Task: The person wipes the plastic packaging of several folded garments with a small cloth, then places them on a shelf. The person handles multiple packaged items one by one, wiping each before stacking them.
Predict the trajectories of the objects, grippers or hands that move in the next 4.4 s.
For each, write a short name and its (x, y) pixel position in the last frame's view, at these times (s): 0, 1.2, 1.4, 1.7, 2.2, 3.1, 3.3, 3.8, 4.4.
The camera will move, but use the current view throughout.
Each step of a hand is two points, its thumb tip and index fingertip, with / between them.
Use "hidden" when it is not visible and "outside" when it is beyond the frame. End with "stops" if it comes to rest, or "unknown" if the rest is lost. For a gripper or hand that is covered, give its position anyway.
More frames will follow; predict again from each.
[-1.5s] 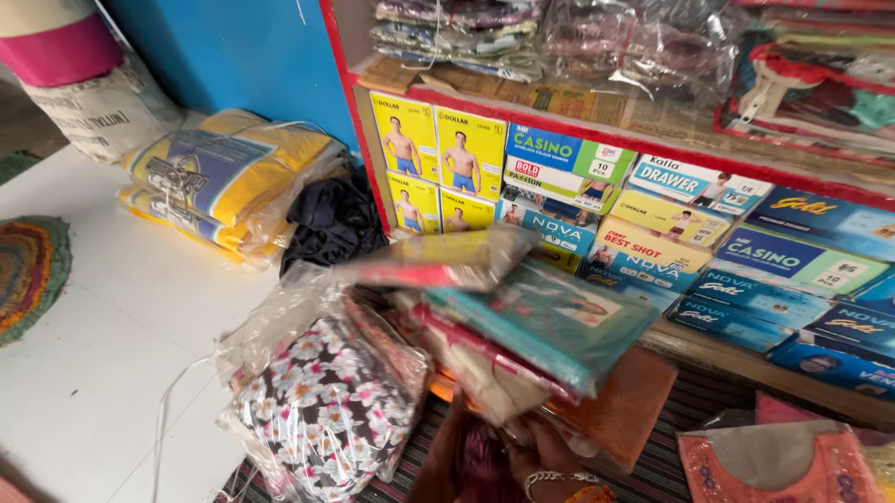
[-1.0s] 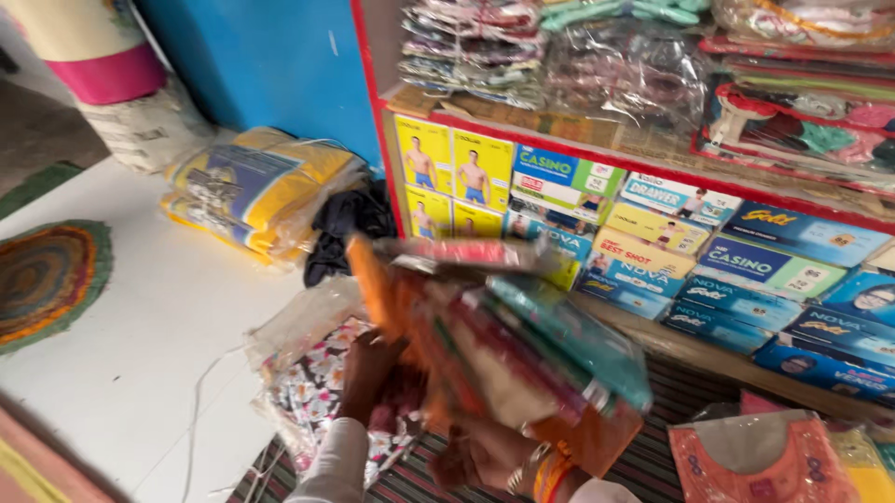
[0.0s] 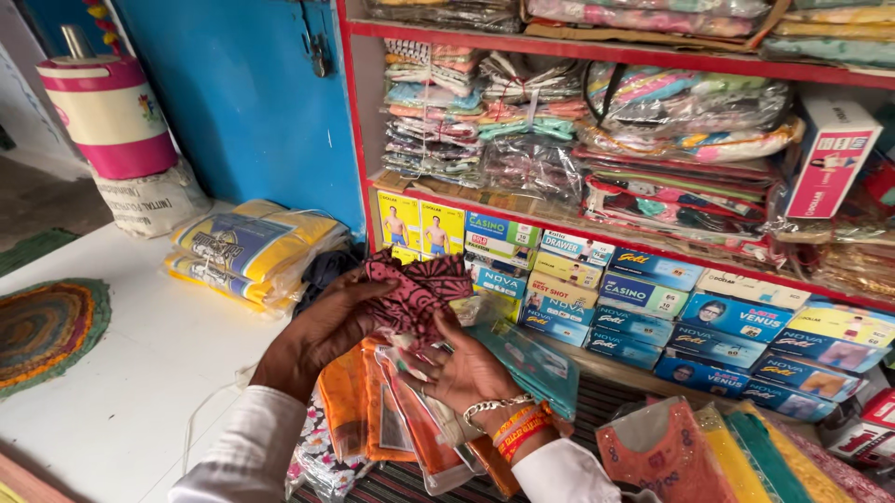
maroon patterned cloth: (417, 291) (419, 308) (423, 312) (440, 314) (458, 320) (437, 329) (448, 326) (451, 331) (459, 329)
left hand: (391, 283)/(399, 270) (383, 292)/(398, 288) (389, 283)/(411, 282) (400, 289)/(394, 286) (412, 318)/(400, 294) (420, 298)/(426, 291) (431, 312)/(434, 294) (407, 323)/(423, 312) (418, 306)/(410, 287)
right hand: (441, 319)/(429, 315) (452, 295)/(445, 284) (459, 281)/(444, 271) (465, 287)/(459, 274) (467, 294)/(461, 274) (484, 296)/(454, 316) (471, 308)/(471, 296) (477, 307)/(471, 288) (475, 314)/(468, 299)

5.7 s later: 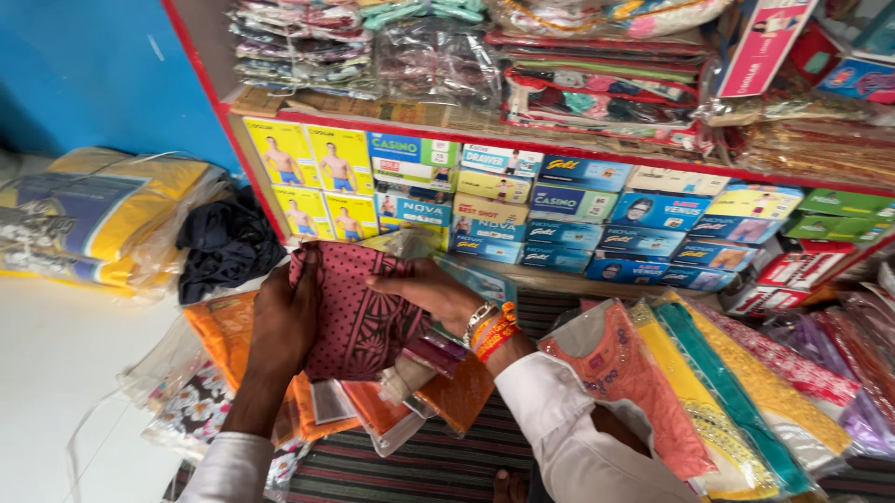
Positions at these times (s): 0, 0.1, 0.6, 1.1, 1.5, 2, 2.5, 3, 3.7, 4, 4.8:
maroon patterned cloth: (357, 314) (362, 312) (359, 286) (277, 296) (243, 375) (243, 346) (178, 178) hidden hidden hidden hidden
packaged orange dotted saree: (238, 349) (238, 349) (238, 349) (238, 349) (247, 341) (245, 303) (80, 20) hidden hidden hidden hidden
left hand: (316, 256)/(318, 273) (330, 267)/(333, 267) (357, 283)/(342, 259) (268, 289)/(270, 272) (247, 321)/(240, 337) (257, 333)/(256, 350) (182, 170)/(177, 174) unknown
right hand: (369, 285)/(381, 263) (371, 286)/(377, 271) (370, 275)/(368, 267) (373, 253)/(358, 261) (335, 265)/(318, 274) (318, 273)/(307, 274) (264, 182)/(285, 193) unknown

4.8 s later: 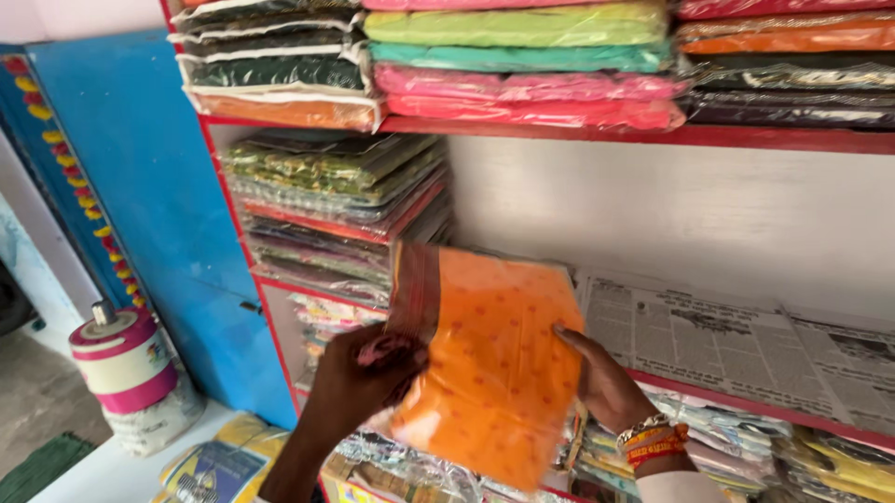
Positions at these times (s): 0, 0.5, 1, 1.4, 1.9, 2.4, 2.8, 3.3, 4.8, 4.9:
maroon patterned cloth: (392, 354) (405, 280) (434, 302) (451, 318) (513, 246) (560, 313) (473, 308) (549, 287) (441, 252) (458, 258)
packaged orange dotted saree: (487, 363) (558, 307) (555, 298) (552, 332) (547, 327) (535, 323) (547, 333) (538, 333) (662, 350) (673, 348)
left hand: (424, 357)/(416, 355) (488, 291)/(510, 270) (482, 314)/(507, 301) (463, 282)/(463, 292) (521, 251)/(517, 244) (613, 339)/(594, 300) (511, 320)/(500, 302) (564, 295)/(561, 293) (441, 251)/(442, 243) (459, 258)/(446, 248)
right hand: (570, 335)/(549, 328) (626, 295)/(618, 271) (647, 287)/(626, 290) (628, 309)/(628, 312) (612, 314)/(645, 288) (614, 313)/(619, 294) (619, 325)/(621, 304) (616, 325)/(625, 302) (700, 301)/(706, 276) (686, 302)/(693, 276)

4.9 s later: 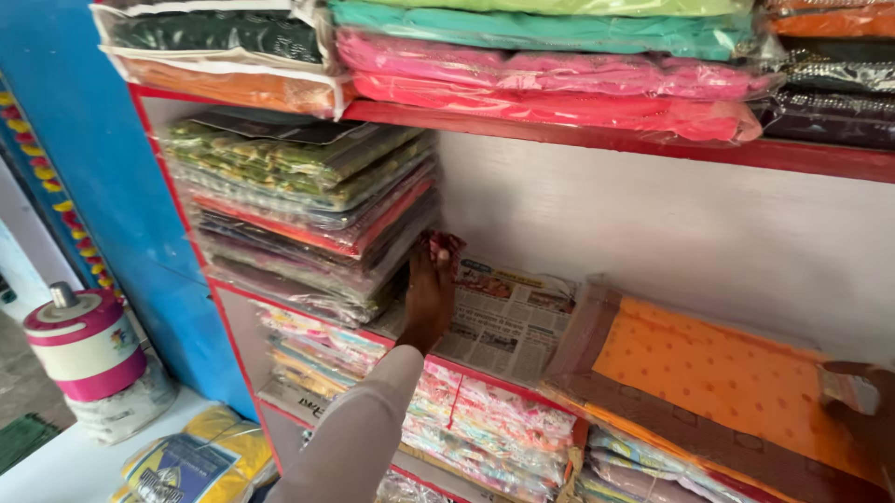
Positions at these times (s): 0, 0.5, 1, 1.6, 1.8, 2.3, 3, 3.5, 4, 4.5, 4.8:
maroon patterned cloth: (442, 254) (504, 320) (441, 226) (474, 295) (488, 266) (455, 284) (470, 328) (473, 351) (472, 355) (424, 405) (440, 365)
packaged orange dotted saree: (720, 391) (694, 361) (694, 361) (694, 361) (694, 361) (694, 361) (694, 361) (791, 420) (632, 332) (518, 350) (525, 338)
newspaper sheet with colour pictures: (496, 319) (458, 314) (488, 304) (480, 314) (493, 324) stops
left hand: (443, 256)/(428, 241) (507, 332)/(497, 313) (446, 252)/(426, 227) (479, 313)/(471, 293) (485, 279)/(481, 253) (480, 307)/(475, 292) (471, 350)/(457, 323) (496, 365)/(482, 344) (478, 363)/(468, 336) (450, 382)/(442, 360) (466, 370)/(443, 345)
right hand: (733, 325)/(741, 291) (552, 346)/(559, 331) (530, 339)/(543, 330) (541, 329)/(551, 298) (531, 319)/(538, 296) (523, 315)/(532, 301) (544, 342)/(571, 306) (668, 386)/(656, 358) (601, 309)/(590, 268) (454, 364)/(442, 329) (522, 337)/(524, 311)

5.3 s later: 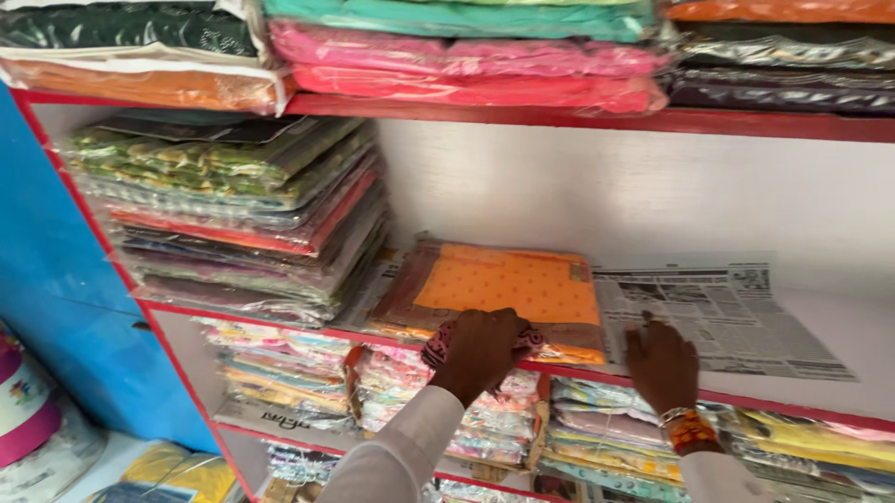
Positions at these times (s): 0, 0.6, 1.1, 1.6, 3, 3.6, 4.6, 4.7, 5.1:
maroon patterned cloth: (475, 342) (408, 227) (428, 254) (447, 359) (431, 353) (466, 329) (442, 335) (434, 316) (482, 297)
packaged orange dotted saree: (492, 296) (430, 210) (457, 246) (463, 299) (445, 287) (447, 288) (446, 296) stops
black-and-white newspaper sheet: (706, 319) (646, 314) (697, 317) (704, 318) (696, 329) stops
left hand: (530, 351)/(525, 332) (406, 217)/(380, 199) (429, 245)/(415, 230) (488, 339)/(475, 317) (474, 332)/(463, 315) (510, 314)/(479, 307) (451, 303)/(426, 296) (440, 263)/(422, 267) (500, 305)/(487, 277)
right hand: (627, 329)/(642, 326) (637, 352)/(652, 320) (625, 314)/(640, 282) (600, 335)/(615, 309) (604, 336)/(618, 314) (604, 334)/(618, 315) (506, 309)/(508, 282) (504, 308)/(509, 280) (507, 317)/(511, 298)

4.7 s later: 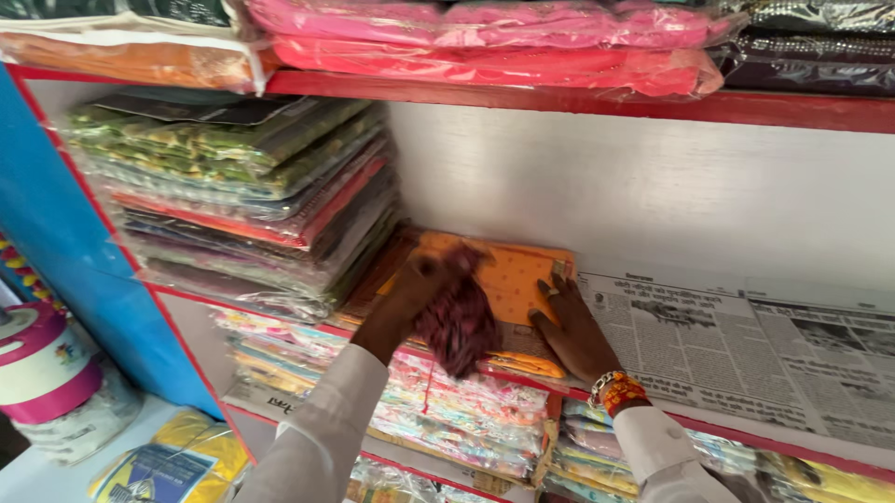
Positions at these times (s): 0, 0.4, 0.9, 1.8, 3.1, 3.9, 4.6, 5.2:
maroon patterned cloth: (456, 319) (510, 300) (392, 294) (444, 321) (505, 350) (469, 332) (376, 358) (244, 483)
packaged orange dotted saree: (468, 298) (468, 298) (468, 298) (468, 298) (468, 298) (468, 298) (487, 298) (460, 357)
left hand: (465, 261)/(446, 263) (530, 311)/(517, 279) (397, 296)/(392, 289) (481, 318)/(476, 307) (577, 370)/(536, 324) (454, 287)/(458, 278) (326, 343)/(353, 320) (201, 450)/(251, 422)
right hand: (534, 315)/(542, 283) (537, 324)/(543, 302) (537, 323)/(544, 289) (547, 328)/(547, 311) (569, 311)/(575, 293) (547, 300)/(558, 274) (559, 298)/(558, 300) (335, 491)/(364, 412)

